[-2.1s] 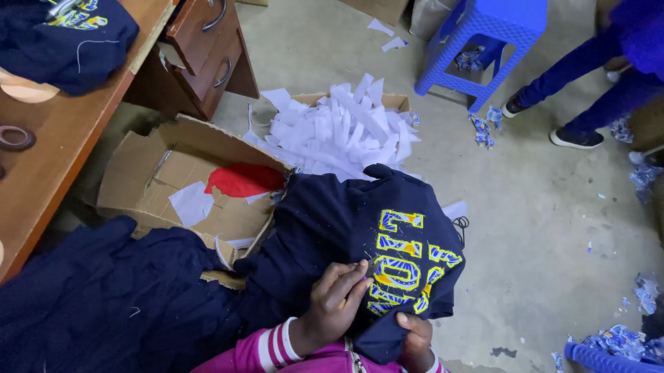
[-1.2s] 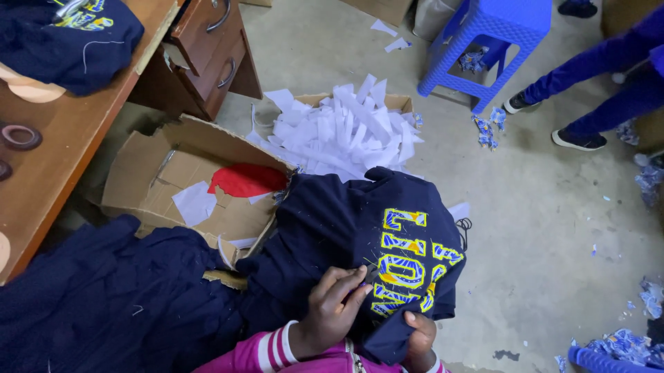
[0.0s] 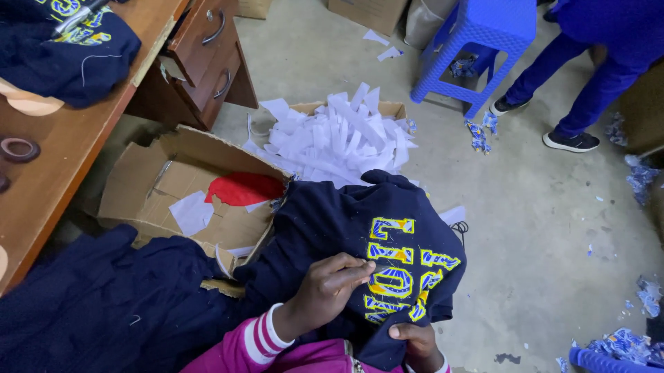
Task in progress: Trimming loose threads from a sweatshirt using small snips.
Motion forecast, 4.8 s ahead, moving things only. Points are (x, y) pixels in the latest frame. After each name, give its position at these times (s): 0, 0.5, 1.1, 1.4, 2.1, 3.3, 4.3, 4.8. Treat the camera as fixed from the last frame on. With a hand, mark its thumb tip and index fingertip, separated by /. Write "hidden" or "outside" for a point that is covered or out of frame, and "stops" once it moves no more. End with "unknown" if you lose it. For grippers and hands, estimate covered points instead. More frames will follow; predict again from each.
small purple thread snips: (373, 271) (370, 280) (370, 277) (366, 284) (374, 281) (375, 281) (370, 283) (371, 287)
left hand: (365, 277)/(374, 264) (363, 290)/(369, 274) (366, 285)/(373, 269) (363, 292)/(370, 273) (368, 288)/(378, 279) (364, 288)/(375, 278) (359, 293)/(367, 278) (365, 292)/(375, 283)
right hand: (394, 335)/(389, 299) (403, 320)/(399, 286) (400, 325)/(394, 288) (406, 301)/(405, 273) (403, 309)/(402, 279) (410, 312)/(403, 279) (411, 315)/(404, 282) (412, 314)/(404, 287)

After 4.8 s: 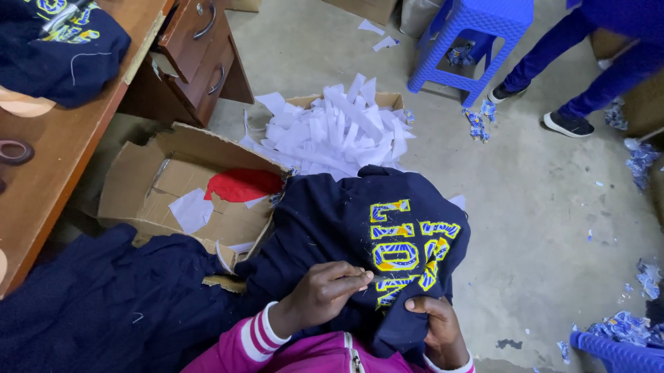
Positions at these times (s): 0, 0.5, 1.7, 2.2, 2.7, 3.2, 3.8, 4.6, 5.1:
small purple thread snips: (368, 281) (372, 301) (383, 265) (374, 275) (369, 275) (378, 273) (378, 272) (373, 267) (373, 265)
left hand: (362, 286)/(372, 277) (384, 326)/(395, 292) (385, 275)/(390, 252) (371, 286)/(375, 263) (367, 284)/(371, 261) (368, 284)/(374, 265) (369, 280)/(376, 265) (370, 273)/(377, 258) (369, 271)/(377, 259)
right hand: (412, 307)/(403, 279) (432, 273)/(411, 267) (432, 269)/(412, 267) (428, 282)/(411, 261) (429, 284)/(411, 266) (428, 288)/(410, 268) (427, 287)/(410, 269) (429, 293)/(410, 274) (429, 294)/(411, 273)

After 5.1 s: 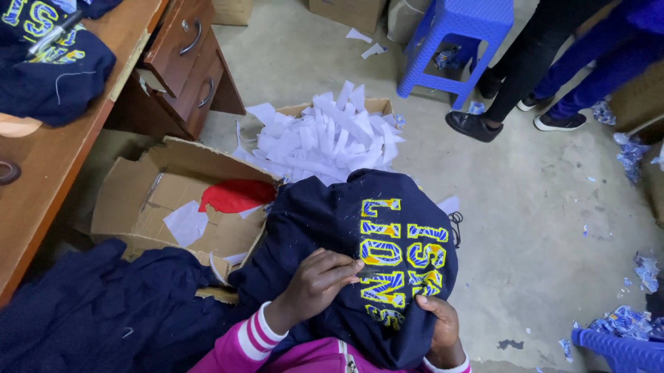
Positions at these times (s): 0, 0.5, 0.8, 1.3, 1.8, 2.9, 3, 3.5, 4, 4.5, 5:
small purple thread snips: (358, 271) (366, 274) (370, 274) (373, 272) (375, 276) (368, 312) (384, 359) (395, 355) (358, 332) (362, 290) (366, 279)
left hand: (354, 278)/(361, 265) (363, 285)/(368, 264) (366, 281)/(369, 263) (365, 281)/(371, 265) (368, 287)/(372, 270) (386, 332)/(388, 310) (383, 371)/(384, 357) (386, 360)/(394, 353) (361, 362)/(397, 362) (369, 298)/(365, 257) (361, 292)/(365, 268)
right hand: (419, 298)/(401, 278) (411, 292)/(407, 267) (406, 298)/(400, 272) (408, 292)/(406, 261) (411, 288)/(406, 262) (419, 267)/(411, 248) (425, 266)/(412, 254) (395, 302)/(391, 291) (399, 275)/(383, 266) (417, 263)/(394, 250) (421, 265)/(399, 250)

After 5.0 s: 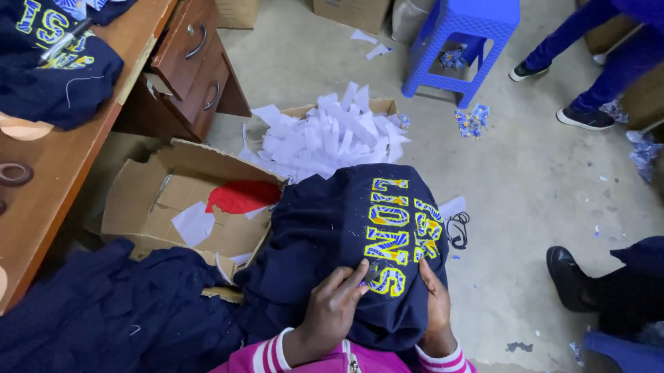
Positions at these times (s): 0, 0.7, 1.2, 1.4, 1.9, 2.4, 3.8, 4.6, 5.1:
navy sweatshirt with ISK LIONS lettering: (355, 246) (353, 248) (351, 250) (350, 251) (348, 252) (348, 253) (353, 260) stops
small purple thread snips: (368, 276) (365, 279) (374, 284) (372, 291) (373, 293) (377, 288) (377, 281) (378, 290) (385, 308)
left hand: (363, 288)/(367, 264) (361, 290)/(365, 264) (365, 295)/(376, 273) (365, 302)/(376, 280) (366, 300)/(380, 278) (368, 297)/(381, 273) (365, 294)/(376, 268) (365, 302)/(379, 279) (376, 313)/(391, 292)
right hand: (423, 261)/(401, 247) (423, 265)/(403, 252) (423, 272)/(409, 256) (422, 269)/(410, 259) (419, 272)/(406, 262) (404, 284)/(400, 256) (419, 288)/(410, 256) (423, 292)/(414, 263) (413, 282)/(410, 261)

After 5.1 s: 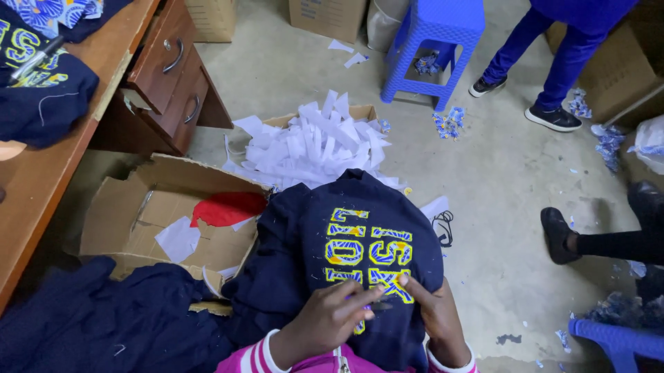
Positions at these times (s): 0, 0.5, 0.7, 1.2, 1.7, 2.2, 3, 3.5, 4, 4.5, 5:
small purple thread snips: (376, 307) (374, 274) (373, 276) (377, 276) (368, 275) (368, 275) (373, 273) (377, 271) (375, 272) (366, 263) (363, 257)
left hand: (367, 312)/(381, 291) (369, 289)/(372, 259) (372, 292)/(376, 260) (367, 291)/(374, 265) (365, 291)/(366, 265) (366, 291)/(362, 260) (367, 286)/(368, 257) (371, 277)/(380, 255) (369, 278)/(381, 255) (366, 275)/(371, 247) (359, 265)/(365, 239)
right hand: (402, 280)/(400, 260) (391, 292)/(396, 266) (390, 290)/(395, 268) (387, 298)/(391, 268) (391, 301)/(397, 270) (387, 312)/(388, 280) (390, 303)/(398, 269) (395, 304)/(399, 276) (396, 308)/(396, 274) (424, 280)/(410, 271) (425, 278)/(408, 272)

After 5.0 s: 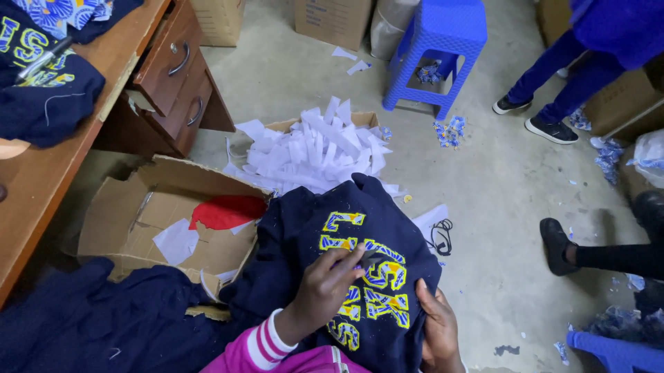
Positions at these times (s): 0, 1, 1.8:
small purple thread snips: (362, 263) (370, 288) (371, 274)
left hand: (358, 272)/(364, 246) (372, 299)/(377, 275) (362, 286)/(370, 263)
right hand: (423, 286)/(406, 280) (407, 292)/(394, 270) (410, 272)/(401, 262)

